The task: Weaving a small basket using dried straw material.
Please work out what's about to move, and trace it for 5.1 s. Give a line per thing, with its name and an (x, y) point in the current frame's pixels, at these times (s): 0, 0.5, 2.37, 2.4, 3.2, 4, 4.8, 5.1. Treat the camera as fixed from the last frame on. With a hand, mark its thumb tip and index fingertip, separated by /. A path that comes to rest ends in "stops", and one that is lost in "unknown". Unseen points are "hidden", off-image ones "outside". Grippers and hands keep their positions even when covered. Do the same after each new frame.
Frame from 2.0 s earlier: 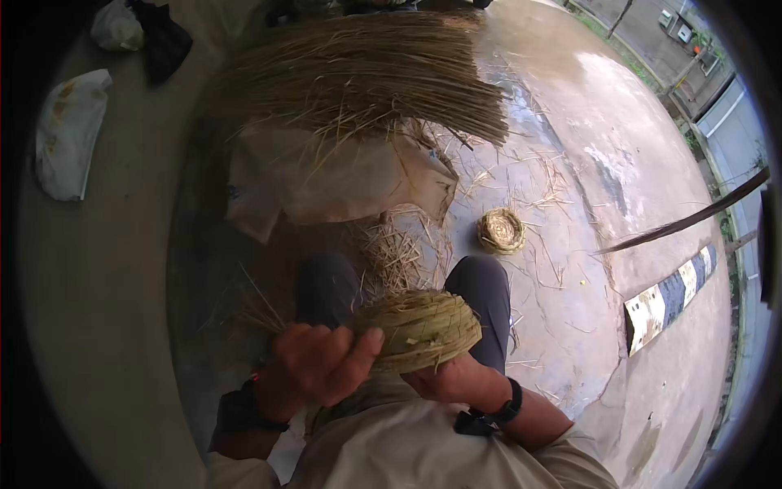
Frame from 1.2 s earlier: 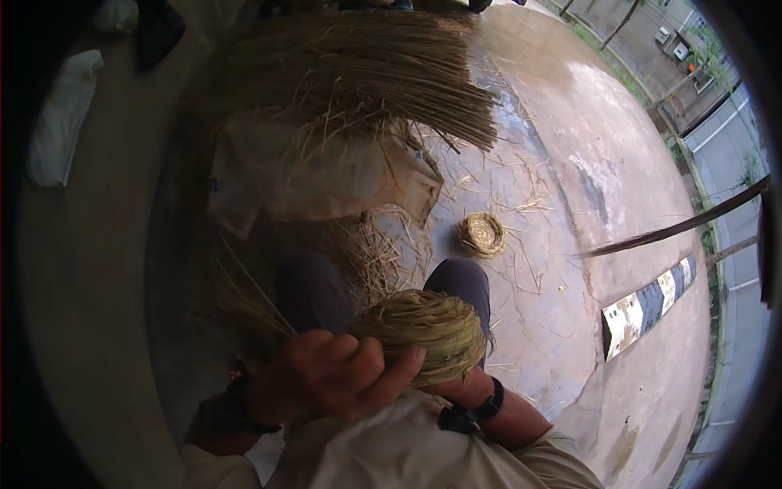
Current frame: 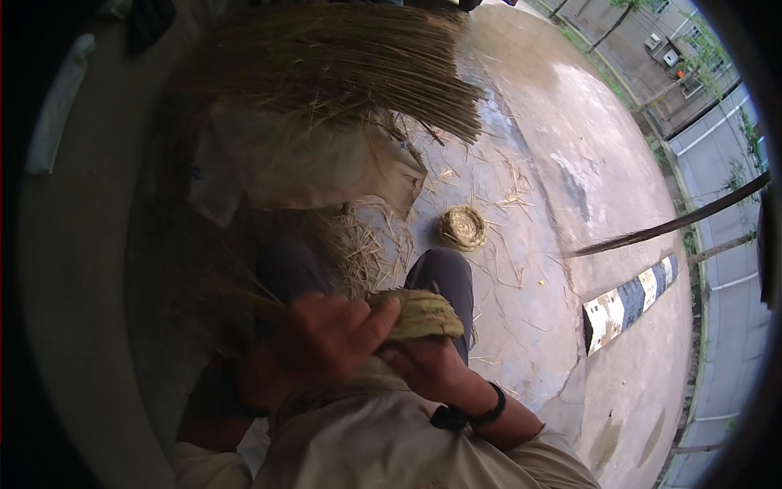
partly woven straw basket: (413, 318) (391, 320) (356, 369) (357, 368) (360, 366) (347, 352) (345, 332) (355, 332)
left hand: (365, 335)/(394, 307) (360, 325)/(377, 308) (338, 338)/(339, 319) (340, 337)/(342, 318) (327, 342)/(324, 322) (314, 319)/(302, 317) (307, 316)/(302, 305) (318, 321)/(310, 309)
right hand: (390, 357)/(383, 331) (400, 289)/(398, 273) (428, 321)/(416, 327) (432, 313)/(420, 324) (465, 226)/(446, 235) (450, 345)/(431, 340) (357, 355)/(357, 343) (357, 350)/(355, 341)

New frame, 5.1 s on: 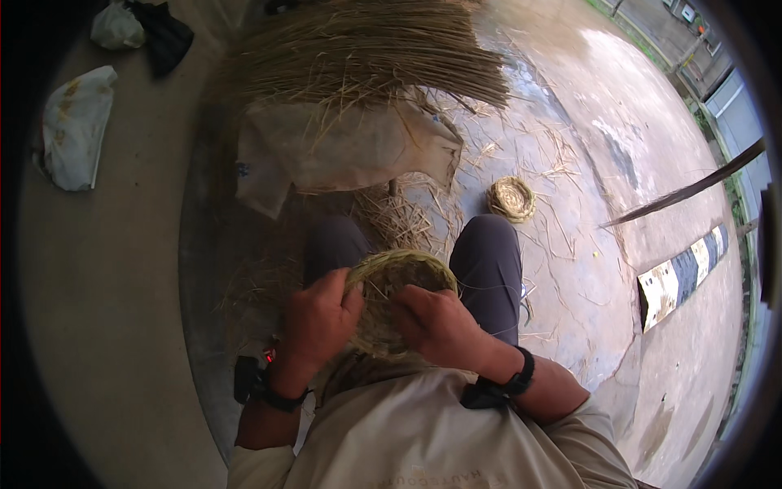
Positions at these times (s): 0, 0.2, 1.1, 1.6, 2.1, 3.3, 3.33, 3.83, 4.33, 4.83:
partly woven straw basket: (396, 297) (405, 301) (410, 321) (292, 295) (369, 328) (395, 337) (394, 337) (394, 314) (332, 278) (384, 301)
long metal needle with thread: (382, 292) (366, 266) (384, 184) (515, 253) hidden hidden hidden (364, 402) (615, 235) (370, 307)
left hand: (359, 287)/(351, 276) (367, 294)/(359, 278) (383, 313)/(383, 297) (259, 280)/(255, 264) (337, 302)/(330, 282) (360, 310)/(365, 286) (361, 311)/(366, 286) (357, 305)/(354, 289) (289, 272)/(282, 274) (340, 293)/(336, 283)
right hand: (397, 314)/(396, 305) (385, 296)/(386, 293) (380, 215)/(393, 215) (538, 266)/(530, 256) (488, 250)/(473, 227) (425, 206)/(411, 224) (396, 247)/(381, 260) (373, 389)/(359, 379) (623, 253)/(614, 241) (393, 334)/(390, 320)

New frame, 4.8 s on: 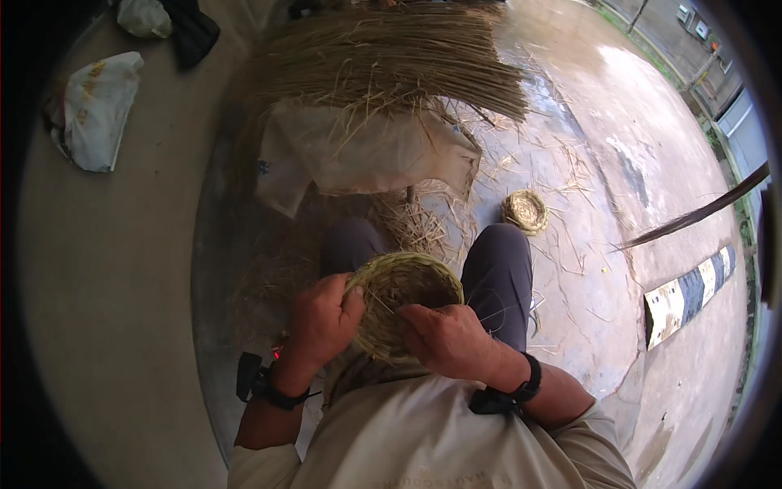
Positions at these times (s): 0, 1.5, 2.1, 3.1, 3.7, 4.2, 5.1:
partly woven straw basket: (400, 300) (412, 330) (306, 293) (416, 331) (420, 334) (425, 317) (394, 290)
long metal needle with thread: (386, 304) hidden hidden (466, 222) hidden hidden (459, 311)
left hand: (358, 289)/(354, 280) (385, 307)/(383, 290) (273, 280)/(268, 265) (392, 304)/(403, 276) (385, 310)/(384, 290) (380, 310)/(385, 283) (346, 276)/(341, 270)
right hand: (407, 332)/(404, 318) (407, 250)/(397, 235) (653, 231)/(650, 214) (493, 214)/(469, 237) (495, 234)/(480, 250) (374, 398)/(358, 393) (494, 331)/(482, 311)

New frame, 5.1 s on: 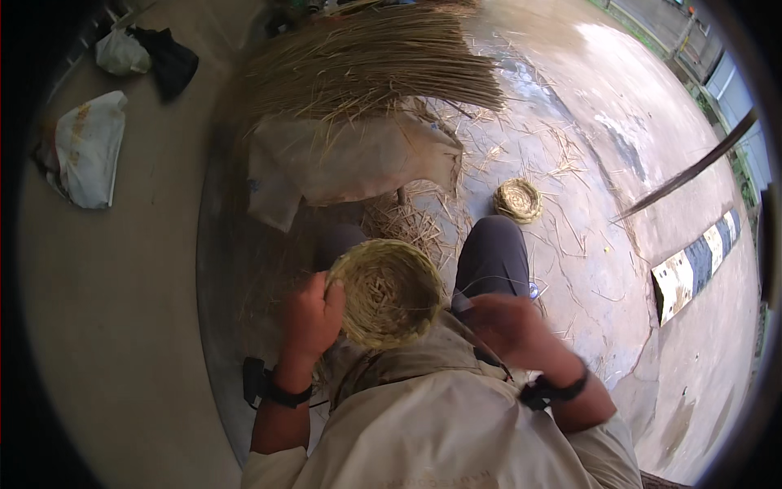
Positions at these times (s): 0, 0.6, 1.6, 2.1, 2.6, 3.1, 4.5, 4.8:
partly woven straw basket: (385, 293) (403, 300) (391, 324) (393, 333) (395, 331) (406, 326) (420, 294) (427, 301)
long metal needle with thread: (447, 308) (386, 308) hidden hidden hidden hidden (395, 292) (386, 270)
left hand: (337, 284)/(332, 279) (359, 295)/(353, 289) (338, 316)/(335, 297) (340, 325)/(338, 308) (344, 323)/(341, 306) (357, 315)/(354, 298) (384, 308)/(381, 281) (382, 319)/(392, 295)
right hand: (485, 324)/(471, 306) (406, 331)/(404, 322) outside outside outside (581, 471)/(553, 481) (420, 341)/(419, 332) (440, 356)/(432, 338)

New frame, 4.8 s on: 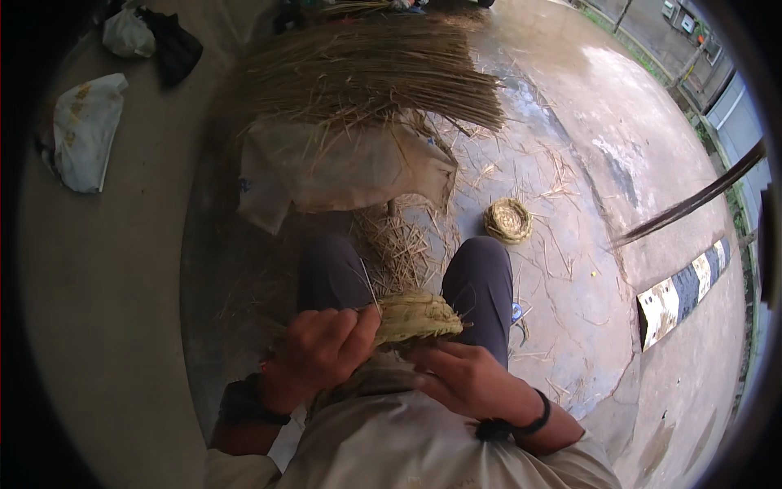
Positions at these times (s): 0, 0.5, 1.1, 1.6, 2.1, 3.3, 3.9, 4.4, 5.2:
partly woven straw basket: (409, 322) (404, 343) (407, 348) (399, 342) (391, 336) (390, 355) (390, 350) (391, 353) (409, 332)
long metal needle with thread: (370, 287) (351, 305) (365, 307) (361, 309) hidden hidden hidden hidden (327, 444)
left hand: (363, 336)/(375, 313) (348, 342)/(357, 341) (355, 344)/(363, 344) (351, 338)/(361, 339) (361, 336)/(376, 325) (351, 324)/(355, 301) (366, 323)/(383, 293) (358, 327)/(375, 303) (373, 323)/(377, 301)
right hand: (419, 377)/(412, 359) (474, 352)/(473, 340) (447, 310)/(435, 294) (473, 297)/(464, 285) (390, 310)/(391, 297) (407, 293)/(395, 278) (463, 290)/(456, 300) (415, 303)/(431, 311) (349, 412)/(329, 405)

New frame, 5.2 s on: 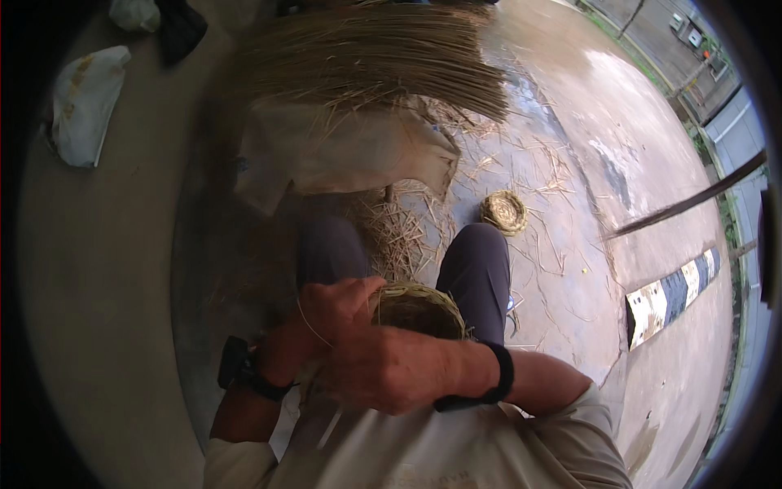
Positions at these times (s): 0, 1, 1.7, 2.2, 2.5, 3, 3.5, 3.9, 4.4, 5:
partly woven straw basket: (411, 313) (375, 294) (389, 301) (385, 302) (395, 311) (410, 325) (301, 292) (301, 302) (382, 334) (383, 334)
long metal needle with thread: (330, 428) (416, 315) (370, 303) (349, 286) (344, 252) (387, 193) (590, 228) (591, 217) (436, 292) hidden
left hand: (375, 304)/(379, 282) (331, 277)/(324, 271) (347, 295)/(341, 280) (342, 291)/(335, 275) (357, 301)/(354, 279) (382, 313)/(385, 299) (272, 278)/(267, 257) (271, 284)/(268, 269) (356, 303)/(358, 280) (356, 307)/(366, 279)
right hand: (352, 394)/(331, 387) (458, 340)/(451, 317) (390, 332)/(390, 320) (374, 317)/(378, 315) (377, 316)/(383, 311) (384, 233)/(383, 228) (601, 220)/(601, 192) (594, 242)/(589, 218) (441, 301)/(432, 296) (443, 231)/(432, 258)

